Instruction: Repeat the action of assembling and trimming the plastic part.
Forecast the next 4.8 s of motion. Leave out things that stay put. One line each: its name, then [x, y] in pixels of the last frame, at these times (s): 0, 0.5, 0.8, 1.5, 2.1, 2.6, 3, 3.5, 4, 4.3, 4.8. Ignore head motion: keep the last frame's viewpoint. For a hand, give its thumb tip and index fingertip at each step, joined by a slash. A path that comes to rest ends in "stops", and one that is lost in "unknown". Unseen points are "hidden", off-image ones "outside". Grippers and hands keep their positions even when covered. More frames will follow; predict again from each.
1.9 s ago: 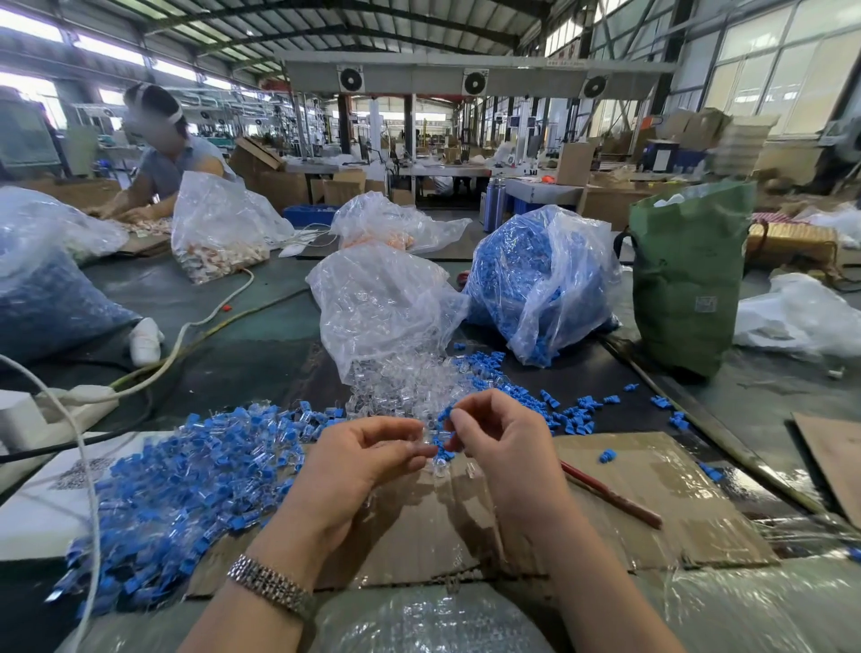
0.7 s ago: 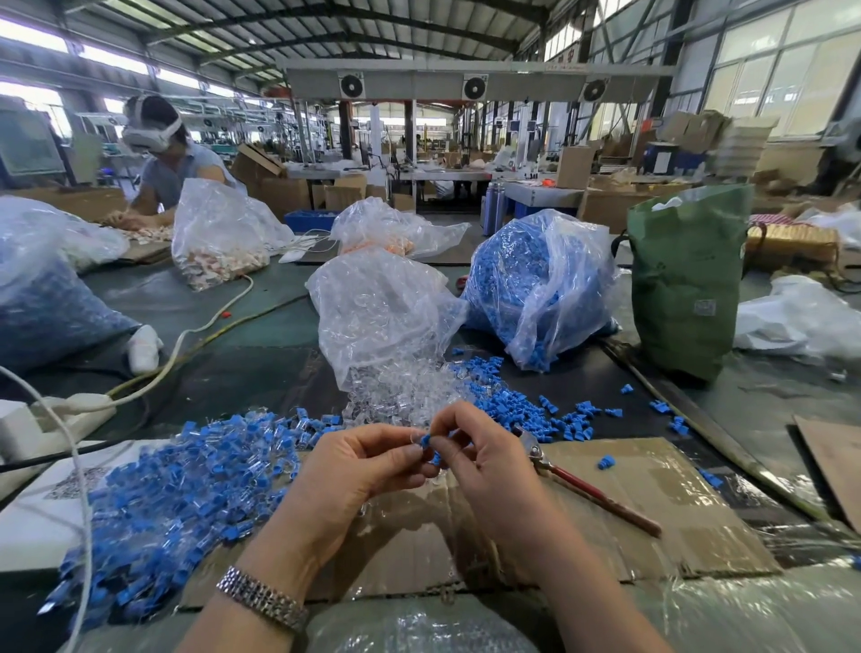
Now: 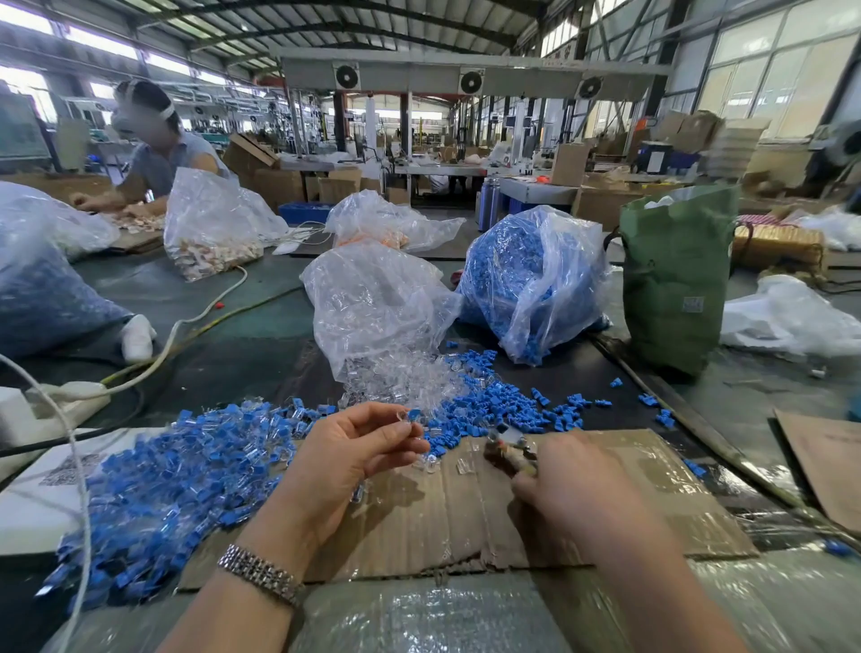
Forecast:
red-handled cutting pliers: [531, 469] [461, 485] [458, 495] [542, 453] [570, 472] [570, 472] [570, 472] [570, 472] [570, 472] [570, 472] [502, 477]
small blue plastic clip: hidden hidden hidden hidden hidden hidden hidden [426, 427] [420, 438] [414, 431] [407, 409]
small clear plastic housing: hidden hidden hidden hidden hidden [408, 435] [407, 437] [416, 431] [415, 435] [408, 429] [401, 416]
left hand: [407, 430]/[410, 418] [397, 423]/[402, 405] [410, 431]/[415, 415] [358, 430]/[369, 406] [426, 457]/[432, 444] [412, 448]/[415, 420] [411, 458]/[411, 426] [418, 459]/[416, 420] [419, 456]/[417, 424] [414, 449]/[413, 424] [399, 424]/[400, 404]
right hand: [520, 473]/[543, 482] [445, 476]/[443, 487] [420, 467]/[436, 498] [517, 445]/[538, 453] [454, 433]/[447, 434] [451, 426]/[454, 431] [452, 428]/[446, 429] [426, 431]/[434, 421] [422, 435]/[430, 429] [478, 435]/[507, 411] [473, 471]/[480, 483]

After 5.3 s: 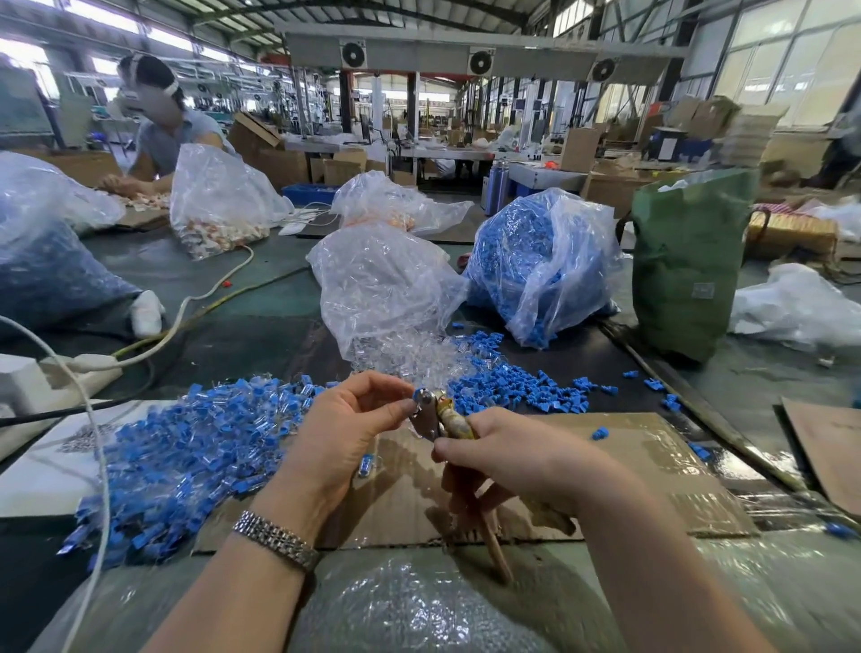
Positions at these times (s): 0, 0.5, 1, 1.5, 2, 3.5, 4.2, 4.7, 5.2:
red-handled cutting pliers: [468, 464] [501, 448] [547, 454] [585, 459] [585, 459] [537, 446] [466, 457] [463, 465] [531, 422]
small blue plastic clip: [414, 401] [387, 389] hidden hidden hidden hidden hidden hidden hidden
small blue plastic clip: hidden hidden hidden hidden [457, 397] [418, 386] [413, 386] [410, 399] hidden
small clear plastic housing: hidden hidden hidden [417, 415] [421, 400] [412, 394] [408, 392] [407, 404] hidden
left hand: [416, 410]/[414, 393] [388, 397]/[390, 382] [443, 434]/[458, 421] [420, 418]/[421, 419] [411, 410]/[423, 398] [412, 400]/[418, 386] [408, 401]/[417, 383] [415, 406]/[425, 388] [339, 404]/[345, 394]
right hand: [433, 447]/[441, 470] [454, 407]/[472, 448] [501, 415]/[527, 397] [503, 400]/[489, 405] [456, 390]/[456, 393] [518, 456]/[547, 450] [438, 442]/[441, 454] [416, 421]/[438, 468] [507, 423]/[534, 436]

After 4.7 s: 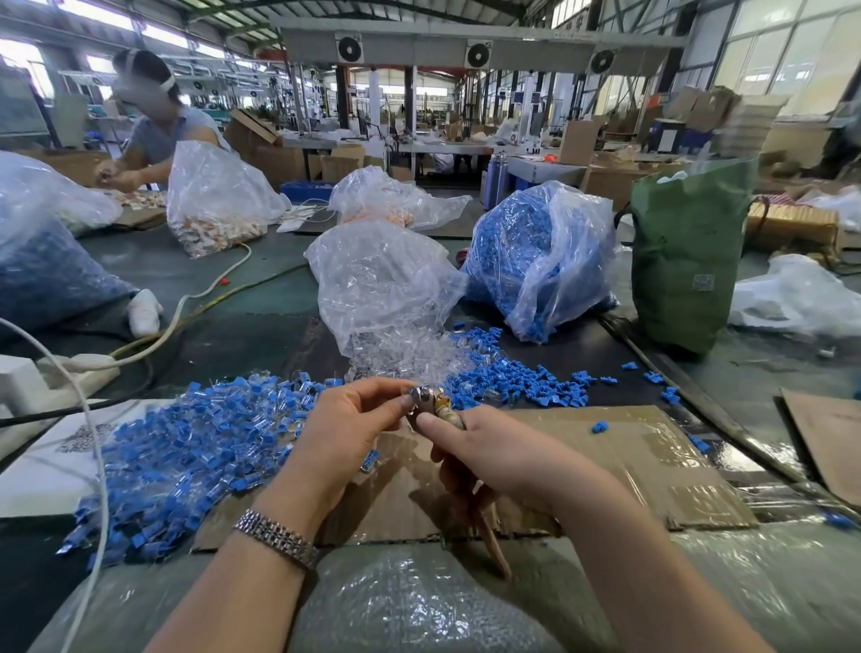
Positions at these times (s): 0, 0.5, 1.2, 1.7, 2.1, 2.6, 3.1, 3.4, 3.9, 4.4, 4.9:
red-handled cutting pliers: [460, 460] [529, 417] [572, 438] [572, 438] [572, 438] [572, 438] [572, 438] [541, 435] [475, 455] [463, 460] [530, 414]
small blue plastic clip: hidden hidden hidden hidden [424, 404] [423, 397] [423, 400] [419, 390] [406, 377] [413, 393] hidden
small clear plastic housing: hidden hidden hidden [410, 409] [415, 404] [418, 402] [418, 404] [415, 395] [403, 385] [409, 398] hidden
left hand: [412, 402]/[422, 384] [336, 401]/[343, 391] [422, 419]/[430, 408] [399, 412]/[416, 406] [404, 407]/[423, 394] [416, 410]/[426, 391] [413, 407]/[426, 395] [408, 403]/[419, 391] [403, 395]/[408, 373] [415, 403]/[419, 388] [351, 398]/[366, 383]
right hand: [414, 417]/[437, 464] [506, 418]/[533, 431] [451, 414]/[436, 413] [435, 407]/[437, 406] [428, 405]/[425, 402] [430, 399]/[427, 397] [433, 394]/[440, 380] [516, 445]/[551, 445] [449, 448]/[450, 460] [421, 427]/[437, 474] [504, 409]/[528, 427]

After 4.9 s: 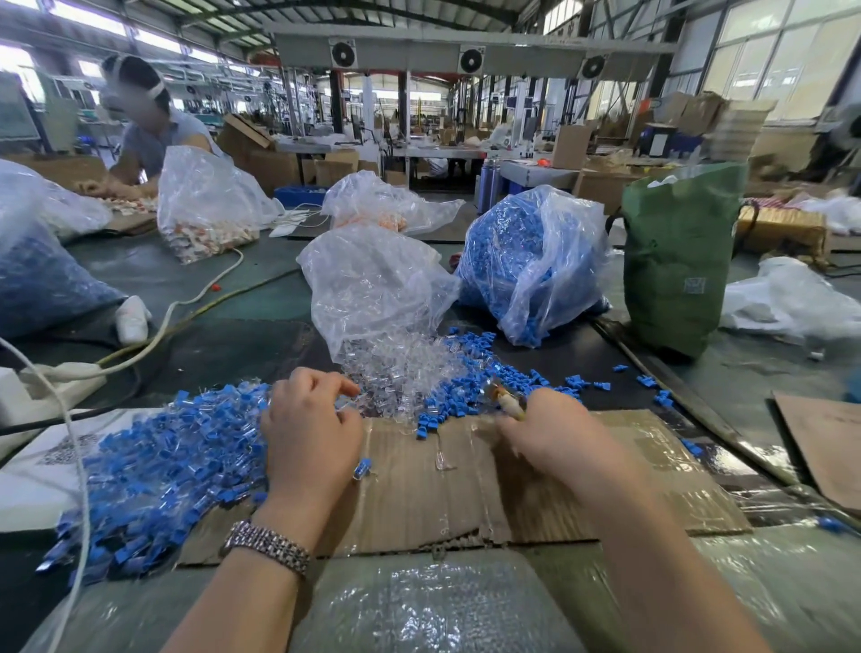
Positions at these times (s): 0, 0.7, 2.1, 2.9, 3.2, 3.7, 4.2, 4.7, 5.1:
red-handled cutting pliers: [522, 420] [572, 449] [572, 449] [538, 440] [499, 442] [452, 457] [478, 442] [565, 449] [565, 449]
small blue plastic clip: hidden hidden [422, 401] [414, 395] [401, 378] [404, 389] [377, 379] hidden hidden
small clear plastic housing: hidden hidden [417, 403] [409, 400] [398, 385] [398, 396] [374, 385] hidden hidden
left hand: [342, 405]/[357, 390] [413, 424]/[434, 416] [416, 412]/[423, 402] [405, 407]/[416, 393] [393, 395]/[403, 378] [402, 404]/[409, 387] [382, 390]/[381, 378] [392, 427]/[404, 420] [392, 415]/[401, 403]
right hand: [497, 415]/[521, 433] [480, 402]/[461, 403] [429, 402]/[426, 401] [521, 449]/[548, 448] [481, 443]/[484, 459] [418, 433]/[432, 465] [433, 407]/[462, 450] [492, 419]/[504, 391] [432, 438]/[414, 434]

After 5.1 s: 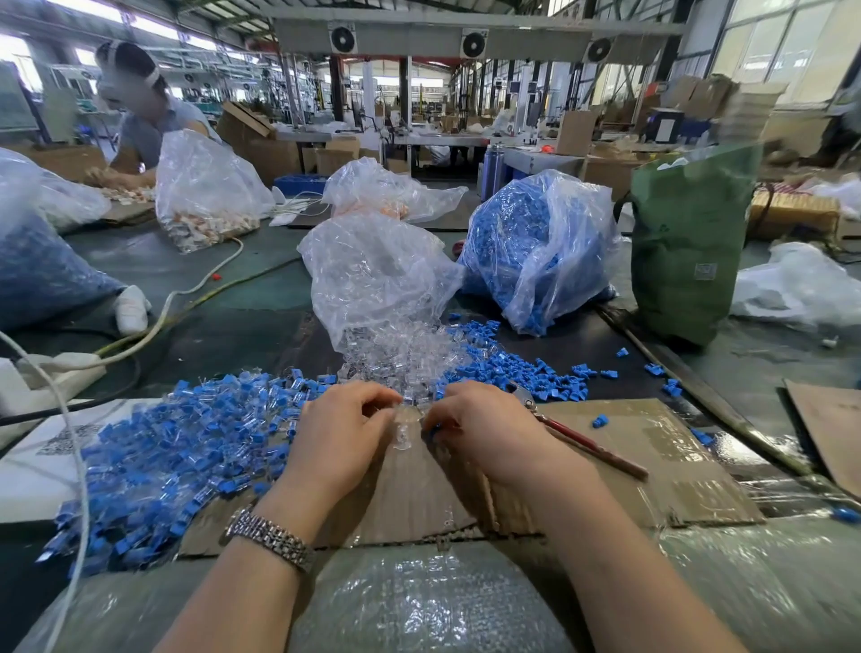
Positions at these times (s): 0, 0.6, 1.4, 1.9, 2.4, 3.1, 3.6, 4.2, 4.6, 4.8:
red-handled cutting pliers: [568, 432] [568, 432] [568, 432] [534, 432] [495, 443] [451, 457] [531, 408] [587, 438] stops
small blue plastic clip: [429, 434] [443, 380] [424, 398] [414, 388] [402, 370] [402, 389] hidden hidden hidden hidden
small clear plastic housing: hidden [411, 390] [416, 396] [407, 393] [398, 379] [398, 393] hidden hidden hidden hidden
left hand: [395, 405]/[404, 393] [409, 399]/[418, 383] [419, 408]/[432, 390] [406, 398]/[415, 379] [394, 388]/[401, 369] [401, 398]/[410, 379] [329, 395]/[339, 384] [417, 423]/[420, 422] [408, 403]/[412, 394] [405, 395]/[417, 386]
right hand: [436, 429]/[418, 424] [448, 378]/[451, 377] [427, 401]/[430, 400] [517, 437]/[540, 430] [470, 434]/[476, 450] [407, 420]/[430, 464] [505, 405]/[533, 417] [469, 398]/[477, 399] [449, 388]/[448, 387] [442, 388]/[440, 381]

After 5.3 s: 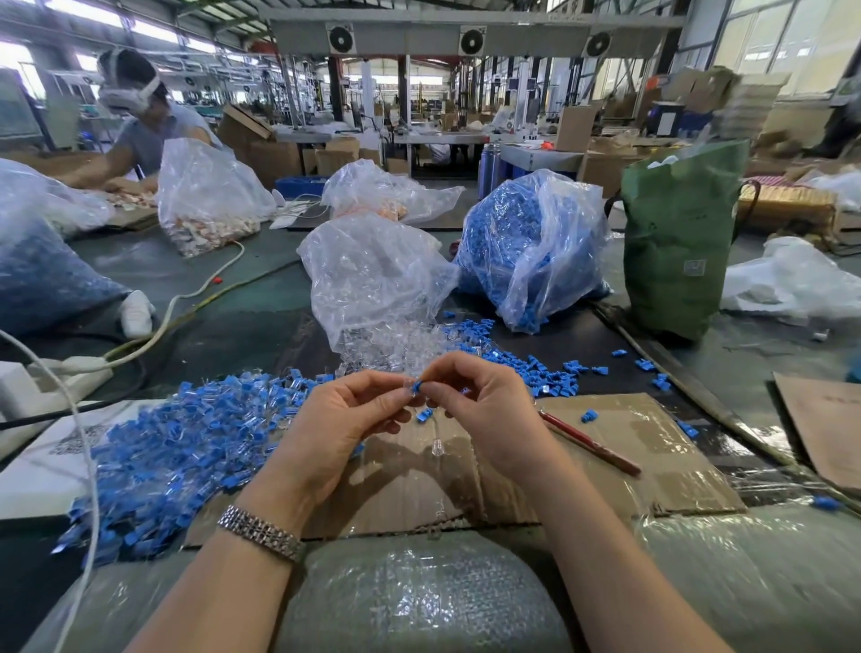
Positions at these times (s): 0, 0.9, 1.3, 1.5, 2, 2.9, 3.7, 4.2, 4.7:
red-handled cutting pliers: [565, 429] [521, 408] [446, 434] [444, 438] [439, 443] [576, 435] stops
small blue plastic clip: [416, 388] [394, 368] [392, 364] [396, 371] [392, 381] hidden hidden hidden hidden
small clear plastic housing: [409, 390] [390, 375] [388, 373] [391, 377] [390, 386] hidden hidden hidden hidden
small blue plastic clip: hidden hidden hidden hidden hidden hidden [458, 390] [419, 399] [421, 387]
small clear plastic housing: hidden hidden hidden hidden hidden hidden [424, 405] [411, 396] [416, 387]
left hand: [405, 395]/[414, 382] [385, 382]/[395, 368] [388, 380]/[398, 362] [393, 385]/[402, 366] [399, 389]/[406, 373] [422, 400]/[437, 377] [425, 404]/[422, 409] [409, 396]/[409, 408] [417, 401]/[425, 380]
right hand: [421, 391]/[420, 389] [497, 410]/[518, 427] [428, 426]/[426, 439] [423, 425]/[421, 440] [400, 402]/[422, 450] [477, 393]/[455, 388] [458, 385]/[460, 388] [429, 406]/[419, 399] [431, 389]/[428, 386]

